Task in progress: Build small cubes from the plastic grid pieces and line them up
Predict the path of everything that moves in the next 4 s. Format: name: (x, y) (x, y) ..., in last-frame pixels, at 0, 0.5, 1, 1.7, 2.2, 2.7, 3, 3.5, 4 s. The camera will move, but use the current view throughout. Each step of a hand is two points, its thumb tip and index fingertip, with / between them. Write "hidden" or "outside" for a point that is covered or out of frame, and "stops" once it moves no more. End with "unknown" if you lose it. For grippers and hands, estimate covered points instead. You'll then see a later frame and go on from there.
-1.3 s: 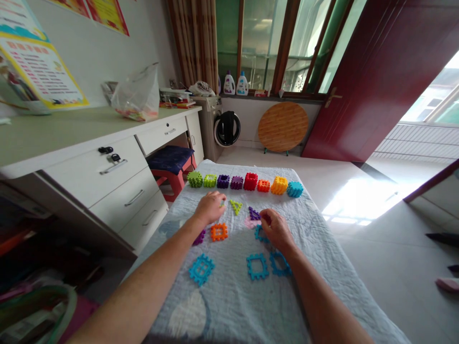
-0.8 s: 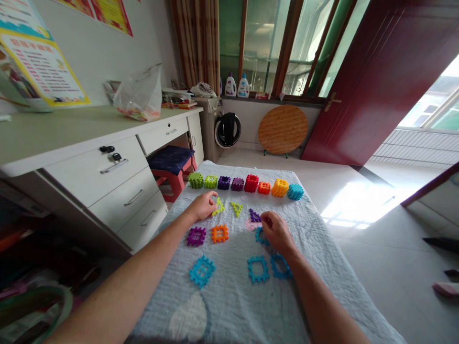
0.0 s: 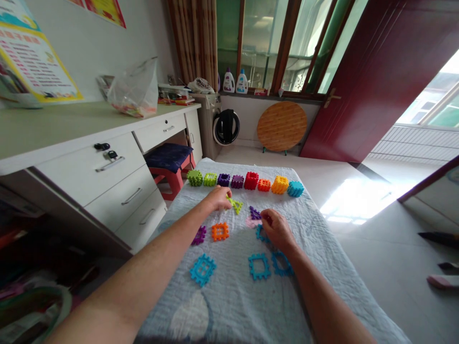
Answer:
lime green triangle piece: (231, 202) (238, 204) (237, 205) (223, 185) (215, 172) hidden hidden hidden hidden
lime green triangle piece: (237, 207) (237, 207) (237, 209) (224, 187) (215, 173) hidden hidden hidden hidden
left hand: (226, 207)/(230, 200) (237, 205)/(238, 198) (231, 207)/(238, 205) (204, 182)/(205, 178) (212, 177)/(209, 171) unknown

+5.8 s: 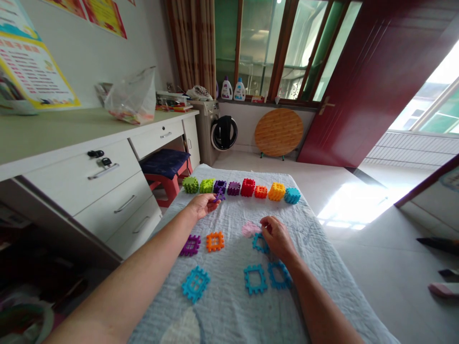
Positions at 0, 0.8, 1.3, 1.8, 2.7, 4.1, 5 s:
dark purple triangle piece: (219, 196) (220, 205) (220, 184) (220, 181) (220, 183) hidden hidden
purple square grid piece: (191, 246) (191, 246) (191, 246) (191, 246) (192, 245) (218, 230) (223, 210)
blue square frame piece: (260, 243) (260, 243) (260, 243) (260, 243) (260, 243) (257, 235) (254, 236)
left hand: (217, 199)/(216, 195) (214, 209)/(211, 207) (215, 192)/(213, 191) (219, 187)/(218, 186) (198, 251)/(202, 228) (214, 237)/(223, 218) (217, 225)/(217, 203)
right hand: (265, 229)/(260, 226) (264, 229)/(260, 227) (264, 229)/(260, 227) (264, 229)/(259, 227) (272, 221)/(269, 219) (254, 241)/(252, 226) (227, 217)/(228, 205)

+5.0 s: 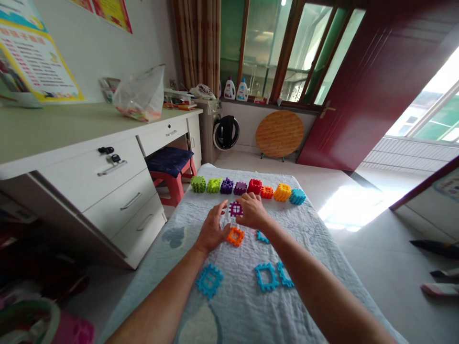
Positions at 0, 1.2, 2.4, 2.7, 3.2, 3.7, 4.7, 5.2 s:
purple square grid piece: (235, 209) (241, 183) hidden hidden hidden hidden hidden hidden
orange square grid piece: (235, 236) (235, 236) (266, 190) (265, 190) (268, 190) hidden hidden hidden
blue square piece with cross grid: (209, 280) (209, 280) (209, 280) (209, 280) (209, 280) (217, 272) (266, 227) (263, 233)
left hand: (228, 224)/(228, 202) (218, 219)/(221, 207) stops
right hand: (237, 216)/(237, 205) (231, 229)/(236, 215) (271, 193)/(268, 189) (268, 193)/(265, 186) (225, 281)/(229, 256) (215, 281)/(219, 275) (261, 236)/(263, 223) (262, 244)/(262, 230)

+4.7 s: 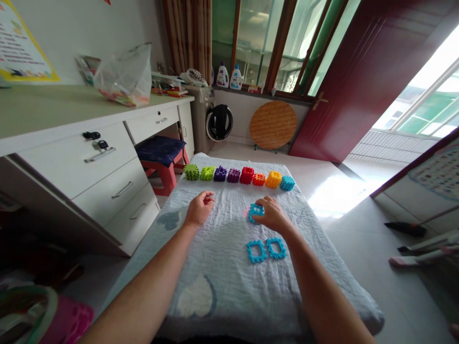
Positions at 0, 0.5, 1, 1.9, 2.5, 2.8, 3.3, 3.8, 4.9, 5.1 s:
blue square piece with cross grid: (257, 210) (254, 216) (255, 249) (274, 244) (280, 237) (287, 229) hidden hidden hidden hidden
blue square frame piece: (255, 217) (254, 219) (256, 252) (275, 246) (281, 240) (286, 232) hidden hidden hidden hidden
blue square frame piece: (256, 251) (256, 251) (256, 251) (275, 249) hidden hidden hidden hidden hidden hidden
right hand: (253, 217)/(254, 206) (253, 225)/(254, 212) (257, 266)/(252, 242) (277, 261)/(268, 239) (279, 249)/(273, 230) (285, 240)/(283, 222) (274, 252)/(270, 249) (270, 229)/(263, 229) (291, 233)/(288, 219) (288, 240)/(286, 223)

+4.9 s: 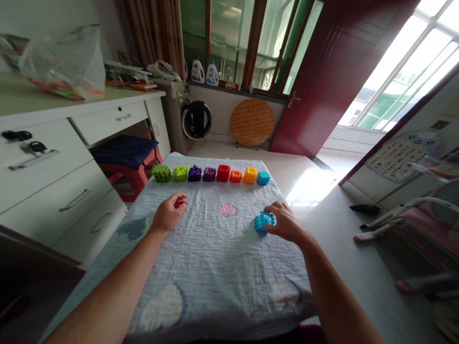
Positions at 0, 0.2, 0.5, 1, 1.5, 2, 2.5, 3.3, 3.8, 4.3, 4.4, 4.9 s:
left hand: (186, 204)/(187, 197) (186, 204)/(187, 197) (186, 204)/(187, 197) (186, 204)/(187, 197) (186, 204)/(187, 197) (187, 203)/(187, 197) (187, 203)/(187, 197) (187, 204)/(187, 197) (186, 203)/(187, 197) (185, 204)/(187, 198) (185, 204)/(187, 198) (183, 185)/(183, 184)
right hand: (265, 226)/(263, 213) (262, 233)/(261, 216) (260, 232)/(259, 218) (260, 235)/(256, 219) (265, 212)/(262, 199) (265, 176)/(264, 168) (266, 177)/(261, 170) (268, 189)/(269, 182) (265, 200)/(262, 196) stops

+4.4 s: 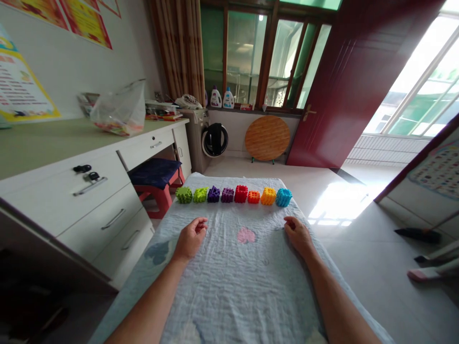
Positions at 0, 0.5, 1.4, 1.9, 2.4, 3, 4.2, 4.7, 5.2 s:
stack of green square pieces: (184, 195) (184, 195) (190, 195) (195, 214) (232, 236) (236, 229) stops
stack of lime green pieces: (201, 195) (201, 195) (201, 195) (201, 195) (201, 195) (203, 200) (216, 225) (227, 232) (226, 235)
stack of blue square pieces: (284, 197) (284, 197) (284, 197) (284, 197) (284, 197) (284, 197) (282, 203) (265, 217) (239, 232)
left hand: (205, 228)/(207, 221) (203, 209)/(203, 207) (189, 207)/(194, 195) (197, 227)/(201, 209) (229, 222)/(223, 196) (204, 209)/(205, 197) (223, 231)/(216, 209) (228, 234)/(226, 214) (234, 246)/(231, 220)
right hand: (287, 225)/(283, 220) (287, 224)/(284, 220) (287, 224)/(283, 221) (287, 224)/(283, 222) (287, 225)/(283, 221) (287, 225)/(282, 222) (277, 200)/(281, 198) (263, 214)/(264, 210) (241, 221)/(239, 212)

